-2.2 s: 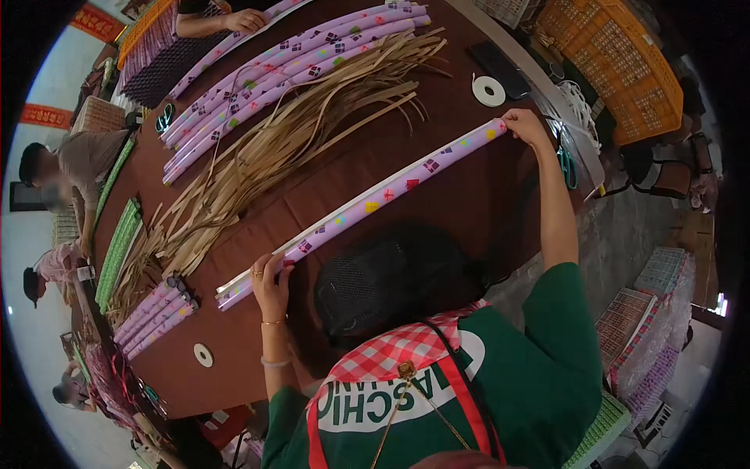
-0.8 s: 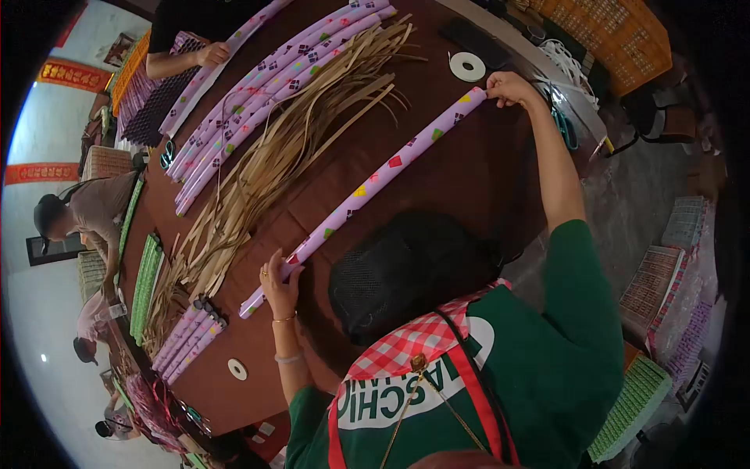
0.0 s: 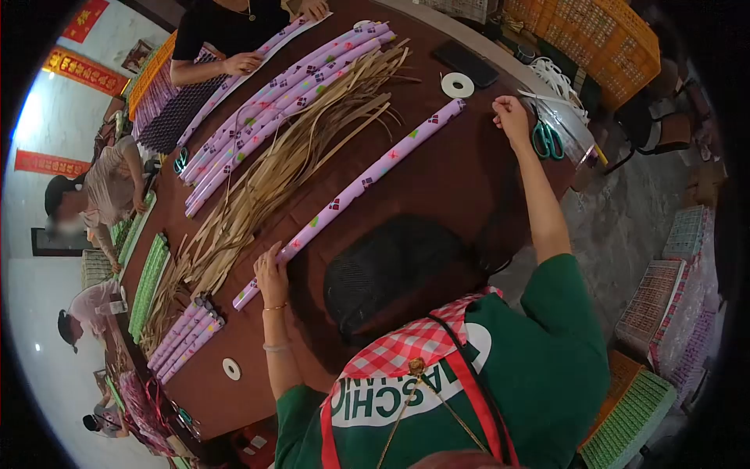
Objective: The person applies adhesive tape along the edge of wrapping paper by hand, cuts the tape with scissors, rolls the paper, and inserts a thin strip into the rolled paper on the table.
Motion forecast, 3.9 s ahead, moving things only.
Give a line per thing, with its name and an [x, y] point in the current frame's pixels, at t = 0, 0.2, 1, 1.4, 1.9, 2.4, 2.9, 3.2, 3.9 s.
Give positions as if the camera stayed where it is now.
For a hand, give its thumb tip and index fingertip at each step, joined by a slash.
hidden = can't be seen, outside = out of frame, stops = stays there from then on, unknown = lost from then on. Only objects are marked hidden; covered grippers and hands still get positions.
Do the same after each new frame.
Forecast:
purple patterned wrapping paper roll: [352, 192] [352, 190] [341, 190] [341, 186] [326, 200] [317, 208] [319, 206] [317, 209] [330, 229]
left hand: [282, 258]/[279, 243] [282, 254]/[279, 243] [275, 244]/[280, 237] [274, 242]/[278, 236] [272, 242]/[278, 234] [273, 245]/[279, 236] [273, 245]/[278, 235] [274, 244]/[280, 234] [327, 223]/[301, 207]
right hand: [494, 104]/[494, 103] [483, 117]/[484, 117] [388, 178]/[372, 153] [459, 112]/[461, 87] [407, 152]/[393, 127] [355, 208]/[327, 196] [340, 244]/[314, 248] [347, 195]/[319, 184] [362, 211]/[336, 196]

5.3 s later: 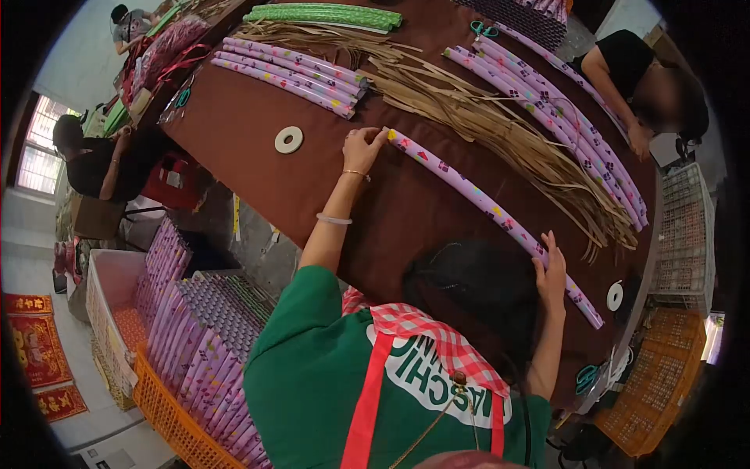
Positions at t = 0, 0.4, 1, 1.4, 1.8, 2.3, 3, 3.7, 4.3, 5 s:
purple patterned wrapping paper roll: [498, 213] [503, 220] [516, 231] [500, 234] [529, 252] [527, 248] [522, 238] [515, 237] [509, 233] [448, 171]
left hand: [385, 134]/[376, 130] [391, 136]/[380, 137] [388, 138]/[380, 141] [384, 138]/[378, 141] [381, 144]/[374, 142] [379, 143]/[370, 145] [377, 144]/[373, 141] [374, 141]/[373, 144] [455, 203]/[461, 172] [356, 153]/[345, 143]
right hand: [538, 257]/[551, 231] [541, 256]/[557, 228] [571, 298]/[589, 283] [598, 336]/[606, 337] [596, 320]/[610, 328] [602, 328]/[608, 326] [598, 326]/[607, 322] [598, 325]/[607, 320] [597, 324]/[606, 320] [579, 259]/[585, 246]

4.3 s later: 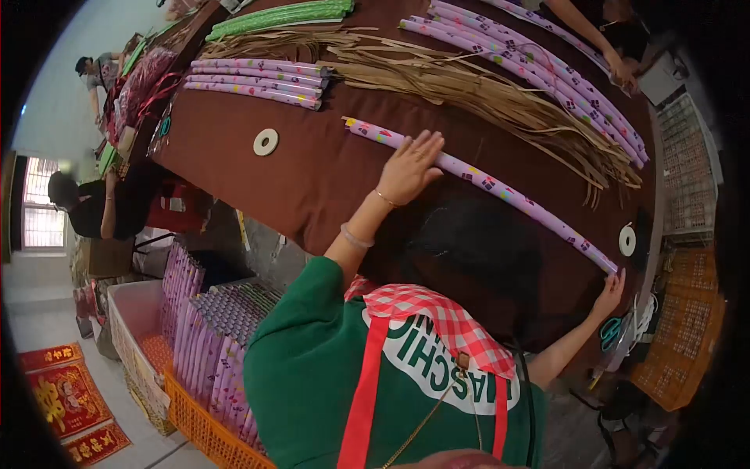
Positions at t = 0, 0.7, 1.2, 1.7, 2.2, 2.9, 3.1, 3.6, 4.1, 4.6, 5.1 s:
purple patterned wrapping paper roll: [495, 188] [426, 138] [440, 152] [456, 128] [298, 71] [261, 62] stops
purple patterned wrapping paper roll: hidden hidden hidden hidden hidden hidden hidden hidden hidden [208, 357] [189, 271]
left hand: [435, 169]/[434, 136] [327, 140]/[315, 133] [282, 87]/[261, 91] [292, 90]/[278, 95] [301, 92]/[276, 93] [301, 93]/[272, 95] [297, 96]/[280, 98] [308, 304]/[298, 294] [218, 359]/[213, 352] [212, 354]/[209, 350] [196, 269]/[190, 268]
right hand: [613, 273]/[622, 267] [580, 206]/[585, 191] [588, 243]/[590, 234] [615, 222]/[613, 212] [437, 92]/[437, 93] [367, 161]/[358, 149] [438, 265]/[425, 227] [460, 257]/[460, 228] [458, 257]/[458, 228] [460, 257]/[459, 231] [465, 270]/[467, 236]

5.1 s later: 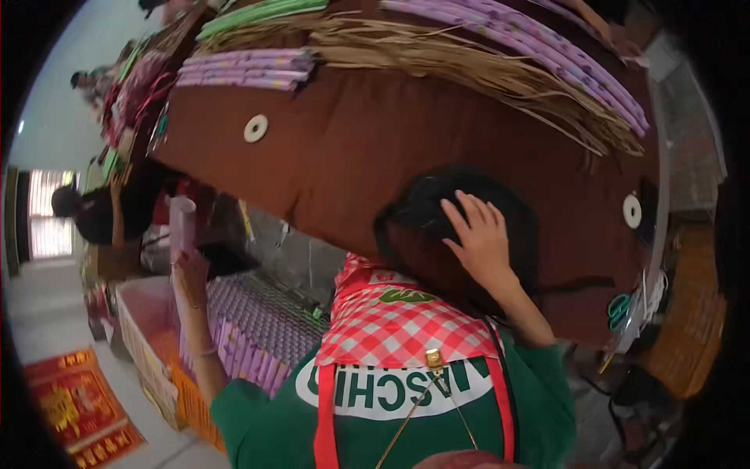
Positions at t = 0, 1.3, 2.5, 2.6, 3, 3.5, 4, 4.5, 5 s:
purple patterned wrapping paper roll: [185, 258] [480, 161] [485, 189] [484, 190] [484, 193] [495, 190] [487, 196] [485, 199] [490, 193]
left hand: [192, 256]/[186, 255] [559, 245]/[569, 240] [431, 165]/[451, 153] [431, 164]/[451, 152] [431, 164]/[448, 151] [410, 157]/[415, 137] [397, 156]/[399, 131] stops
right hand: [451, 240]/[448, 202] [525, 184]/[526, 165] [613, 241]/[611, 244] [624, 248]/[621, 251] [587, 225]/[592, 221] [552, 226]/[561, 211] [554, 214]/[558, 209] [502, 167]/[502, 173] [630, 239]/[628, 246]

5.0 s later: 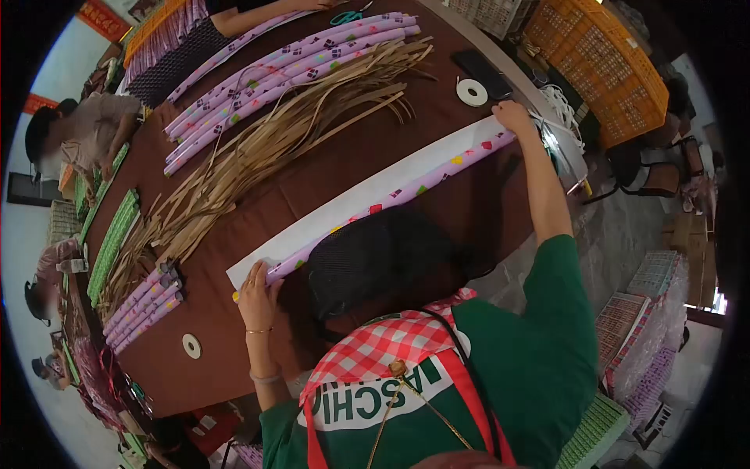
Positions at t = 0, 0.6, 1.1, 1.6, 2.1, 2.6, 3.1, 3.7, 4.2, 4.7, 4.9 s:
purple patterned wrapping paper roll: [375, 199] [368, 203] [359, 204] [365, 204] [362, 205] [336, 233] stops
white adhesive tape roll: [471, 91] [471, 91] [471, 91] [471, 91] [467, 90] [366, 184] [358, 210] [355, 272] [323, 214] [316, 207] [313, 214]
left hand: [279, 280]/[264, 265] [273, 274]/[260, 261] [239, 271]/[237, 266] [224, 281]/[219, 272] [225, 283]/[219, 272] [284, 241]/[280, 228] [313, 236]/[311, 234] [268, 314]/[266, 316] [235, 278]/[236, 278] stops
right hand: [493, 110]/[498, 115] [453, 160]/[454, 152] [450, 161]/[452, 154] [453, 148]/[452, 143] [461, 104]/[473, 94] [389, 198]/[381, 184] [371, 221]/[363, 209] [358, 265]/[349, 279] [308, 209]/[344, 214] [301, 208]/[322, 216] [301, 221]/[319, 223]

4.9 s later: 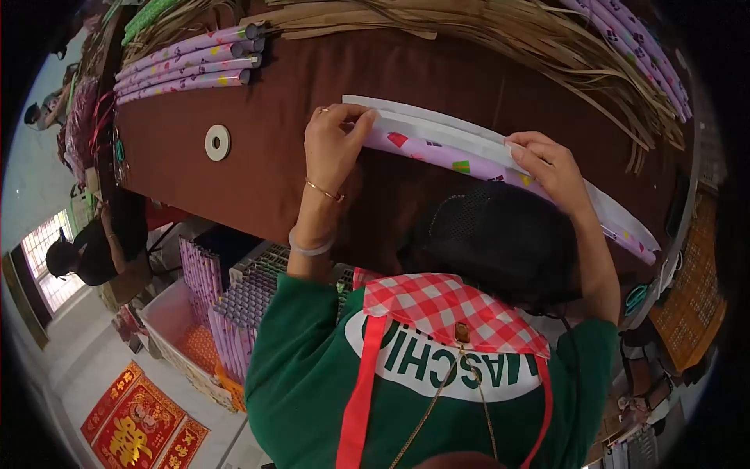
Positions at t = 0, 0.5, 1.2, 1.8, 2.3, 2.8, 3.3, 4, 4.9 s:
white adhesive tape roll: [525, 152] [513, 150] [509, 148] [522, 151] [574, 172] [571, 178] [565, 175] [562, 173] [553, 166]
left hand: [370, 114]/[363, 111] [350, 105]/[344, 106] [343, 100]/[339, 103] unknown
right hand: [517, 152]/[519, 164] [494, 152]/[508, 156] [493, 147]/[503, 152] [505, 146]/[511, 148] [569, 164]/[563, 169] [558, 170]/[567, 173] [554, 168]/[568, 178] [553, 167]/[571, 179] [548, 165]/[565, 178]

